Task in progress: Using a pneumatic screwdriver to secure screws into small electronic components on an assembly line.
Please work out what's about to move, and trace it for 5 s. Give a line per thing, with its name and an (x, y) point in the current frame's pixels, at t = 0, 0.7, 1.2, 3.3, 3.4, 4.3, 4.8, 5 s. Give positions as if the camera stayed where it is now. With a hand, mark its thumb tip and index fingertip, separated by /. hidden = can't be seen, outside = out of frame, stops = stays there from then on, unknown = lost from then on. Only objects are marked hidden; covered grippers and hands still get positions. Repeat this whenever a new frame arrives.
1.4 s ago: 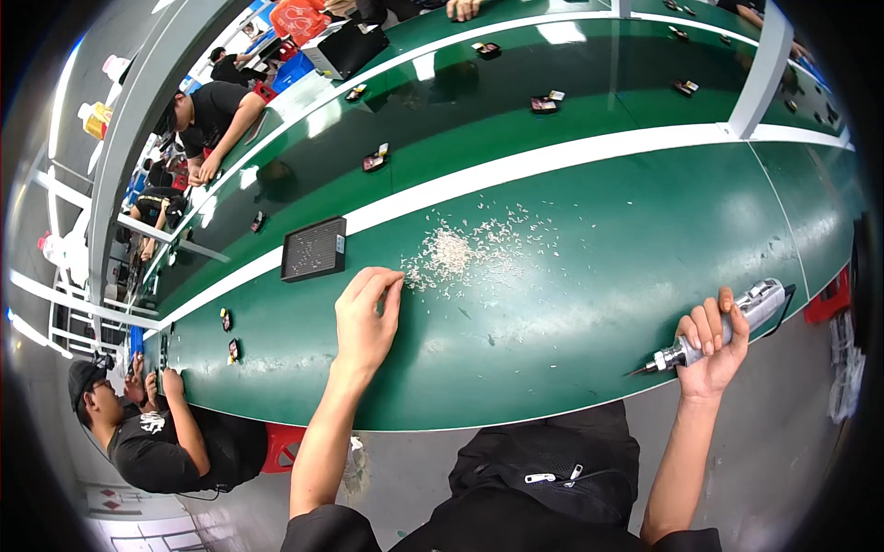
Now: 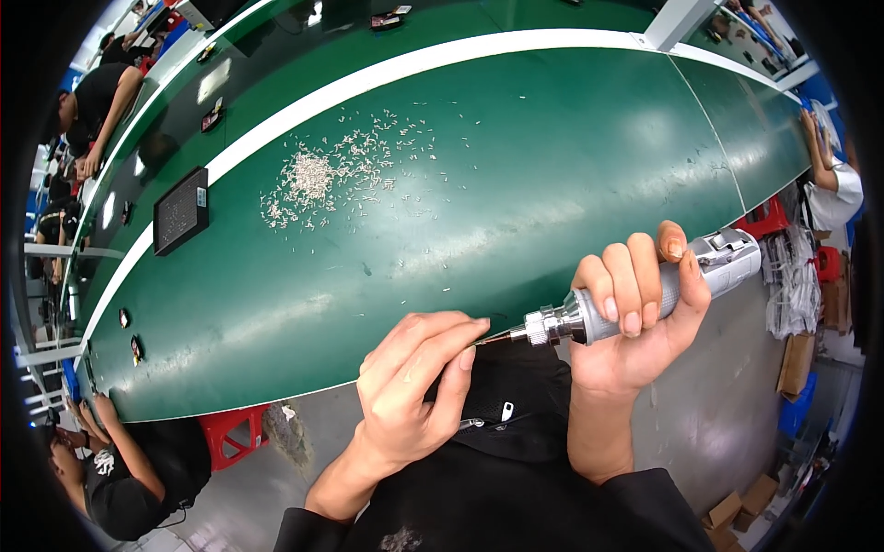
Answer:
silver pneumatic screwdriver: (635, 297) (660, 249) (642, 245) (738, 259) (736, 257) (687, 226) (688, 242) (700, 259)
small black electronic component: (127, 211) (127, 211) (109, 212) (560, 296) (559, 298) (551, 295) (544, 298) (526, 308)
left hand: (458, 347)/(474, 328) (120, 243)/(106, 250) (124, 226)/(117, 222) (519, 330)/(538, 294) (516, 332)/(535, 295) (505, 339)/(529, 294) (504, 336)/(526, 296) (482, 345)/(510, 306)
right hand: (693, 251)/(683, 257) (691, 220)/(684, 220) (675, 218)/(664, 219) (748, 247)/(725, 248) (745, 240)/(722, 240) (669, 217)/(649, 230) (617, 270)/(620, 258) (697, 269)/(683, 259)

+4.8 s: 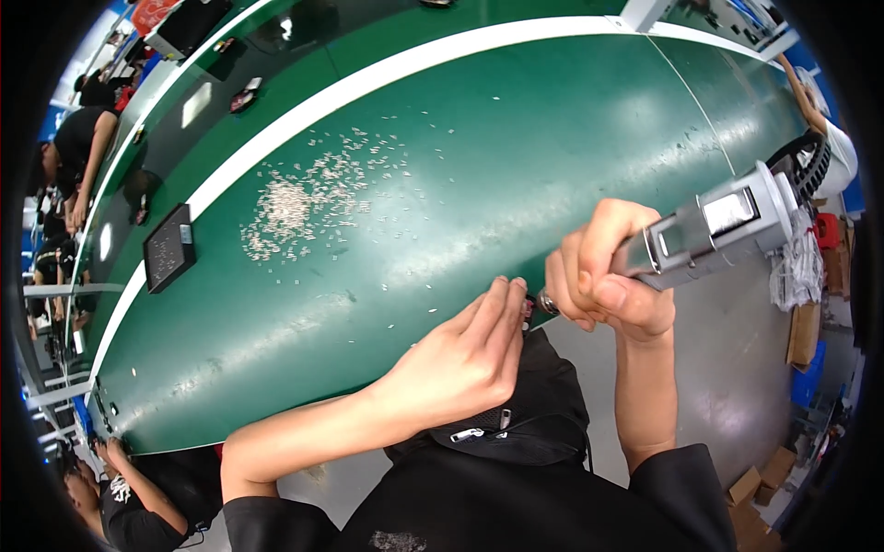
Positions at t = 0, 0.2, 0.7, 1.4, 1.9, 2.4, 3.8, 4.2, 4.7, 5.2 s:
silver pneumatic screwdriver: (670, 248) (684, 267) (644, 252) (650, 252) (650, 292) (650, 317) (677, 265) (665, 275) (667, 322) (599, 326)
small black electronic component: (526, 309) (513, 317) (138, 339) stops
small black electronic component: (141, 211) (141, 211) (141, 211) (141, 211) (141, 211) (141, 211) (132, 245) (175, 164) (532, 258) (541, 278)
left hand: (491, 348)/(511, 306) (470, 358)/(494, 318) (214, 303)/(196, 279) (238, 233)/(239, 228) (438, 342)/(442, 341) (463, 373)/(474, 375) (136, 248)/(122, 244) (173, 184)/(159, 144) (509, 270)/(531, 239) (515, 290)/(527, 265)
right hand: (591, 286)/(597, 270) (680, 279)/(666, 266) (666, 221)/(655, 228) (667, 227)/(656, 236) (707, 240)/(688, 250) (717, 270)/(696, 279) (702, 234)/(695, 237) (693, 240)/(683, 246) (685, 297)/(675, 307) (579, 315)/(573, 315)

